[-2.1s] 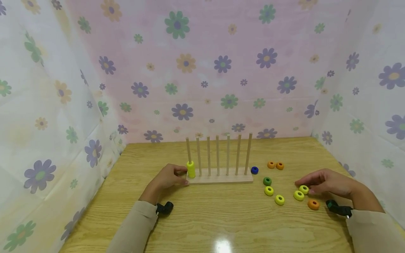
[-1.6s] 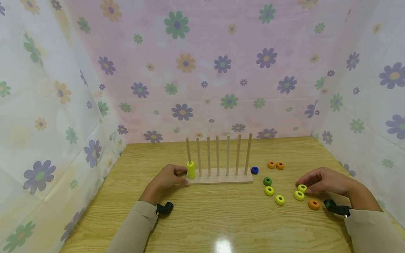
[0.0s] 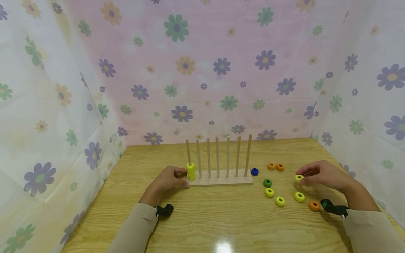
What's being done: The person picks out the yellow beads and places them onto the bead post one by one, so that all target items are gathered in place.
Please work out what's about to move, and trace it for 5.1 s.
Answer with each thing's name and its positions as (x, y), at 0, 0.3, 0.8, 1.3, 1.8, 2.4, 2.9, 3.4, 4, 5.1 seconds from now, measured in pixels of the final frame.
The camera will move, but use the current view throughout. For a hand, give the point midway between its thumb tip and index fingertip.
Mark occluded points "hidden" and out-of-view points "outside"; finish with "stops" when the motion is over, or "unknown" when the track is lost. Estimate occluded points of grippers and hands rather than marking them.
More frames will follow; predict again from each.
yellow bead: (299, 179) (297, 175) (293, 169) (284, 163) (278, 155) (273, 151) (270, 148) (264, 145) (259, 142) (245, 140)
right hand: (304, 178) (302, 174) (297, 169) (288, 163) (282, 155) (278, 152) (275, 148) (269, 145) (265, 143) (251, 140)

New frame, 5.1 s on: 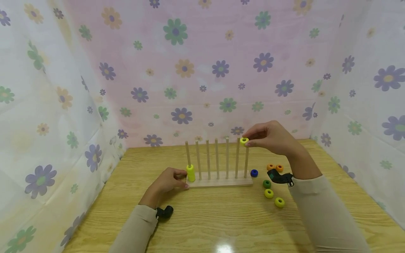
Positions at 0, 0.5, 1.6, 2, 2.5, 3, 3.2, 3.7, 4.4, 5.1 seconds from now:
yellow bead: (244, 141) (241, 139) (225, 139) (218, 141) (211, 140) (203, 140) (202, 141) (195, 141) (190, 138) (187, 139)
right hand: (249, 142) (246, 140) (229, 140) (222, 142) (215, 141) (208, 141) (205, 141) (199, 142) (194, 139) (192, 139)

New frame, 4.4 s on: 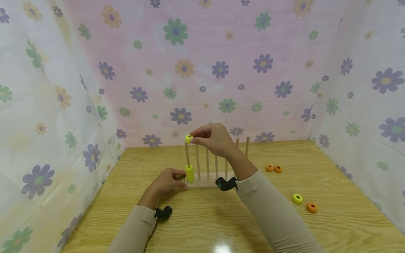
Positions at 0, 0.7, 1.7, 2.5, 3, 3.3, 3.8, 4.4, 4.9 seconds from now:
yellow bead: (189, 138) (187, 139) (188, 165) stops
right hand: (193, 139) (191, 140) (191, 141) (191, 143) (196, 143) (204, 143) (214, 146) (225, 150) (240, 152)

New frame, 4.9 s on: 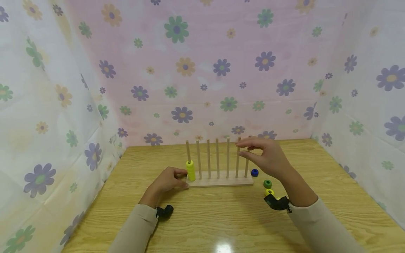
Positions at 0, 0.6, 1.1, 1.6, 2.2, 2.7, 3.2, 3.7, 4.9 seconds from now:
yellow bead: (300, 198) (300, 198) (300, 198) (300, 198) (300, 198) (294, 192) (293, 191) (293, 189) (293, 186)
right hand: (242, 151) (262, 157) (284, 161) (303, 173) (301, 187) (299, 185) stops

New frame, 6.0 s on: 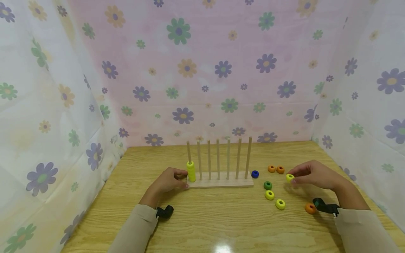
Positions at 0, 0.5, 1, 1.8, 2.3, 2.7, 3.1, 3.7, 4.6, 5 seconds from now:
yellow bead: (290, 178) (289, 170) (285, 166) (276, 157) (270, 154) (268, 152) (264, 150) (254, 148) (240, 141) (226, 140)
right hand: (295, 178) (293, 171) (290, 168) (280, 159) (275, 156) (272, 155) (268, 153) (259, 150) (245, 144) (230, 143)

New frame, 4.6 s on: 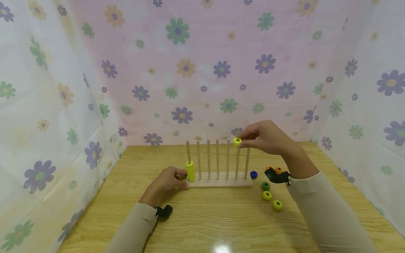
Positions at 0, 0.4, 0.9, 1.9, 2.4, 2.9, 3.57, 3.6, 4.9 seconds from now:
yellow bead: (238, 141) (223, 141) (211, 140) (195, 137) (190, 137) (188, 139) (190, 160) stops
right hand: (242, 144) (228, 143) (215, 142) (200, 138) (195, 138) (193, 139) (195, 139) (195, 139) (213, 148)

